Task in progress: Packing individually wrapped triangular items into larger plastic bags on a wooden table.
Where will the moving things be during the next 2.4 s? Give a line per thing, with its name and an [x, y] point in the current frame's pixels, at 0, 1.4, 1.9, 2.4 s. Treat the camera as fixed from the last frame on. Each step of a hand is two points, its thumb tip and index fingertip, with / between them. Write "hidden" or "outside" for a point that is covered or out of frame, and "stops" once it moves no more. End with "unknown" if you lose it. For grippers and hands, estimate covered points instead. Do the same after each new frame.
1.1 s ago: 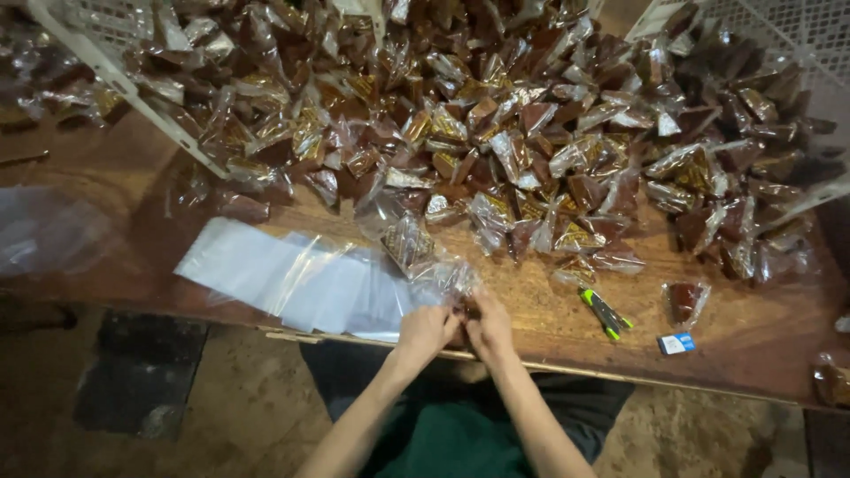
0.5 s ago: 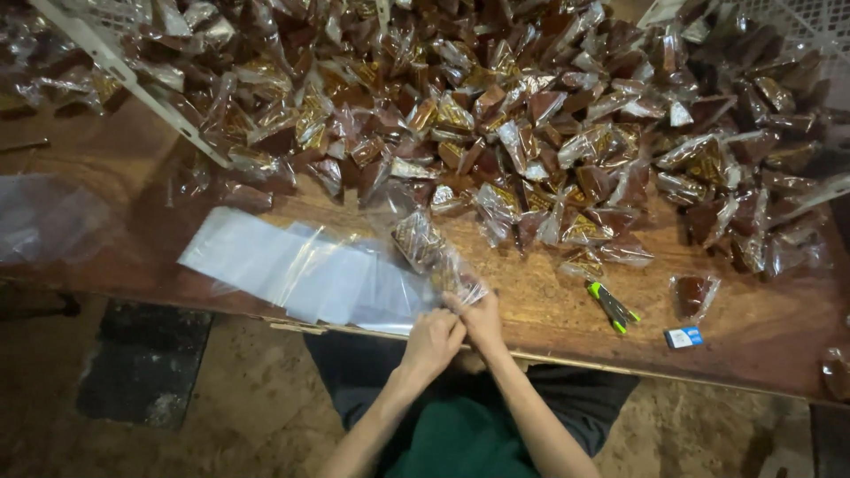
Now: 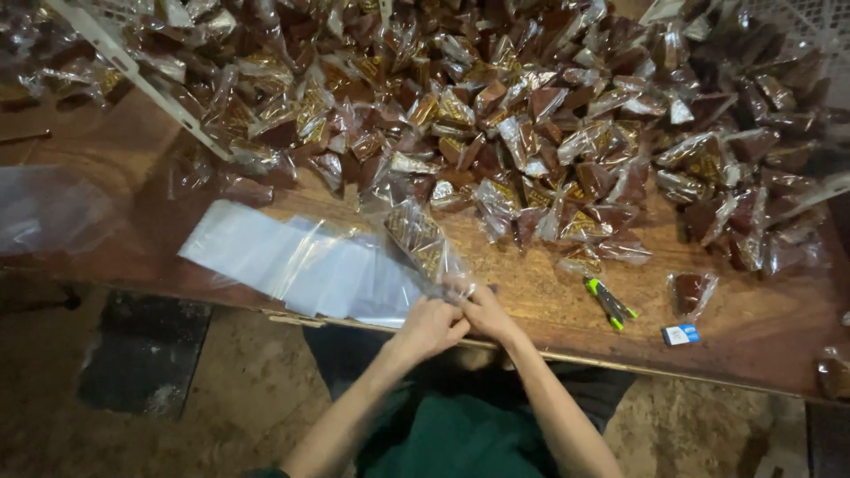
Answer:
clear plastic bag of wrapped triangles: [424, 247] [446, 265] [446, 265] [430, 251]
wrapped brown triangular piece: [452, 194] [455, 199] [490, 248] [527, 293]
wrapped brown triangular piece: hidden [534, 274] [507, 261] [538, 277]
left hand: [472, 318]/[457, 328] [456, 207]/[438, 194] [486, 253]/[487, 234] [496, 313]/[465, 253]
right hand: [445, 291]/[440, 284] [534, 285]/[542, 278] [494, 267]/[509, 234] [522, 305]/[538, 267]

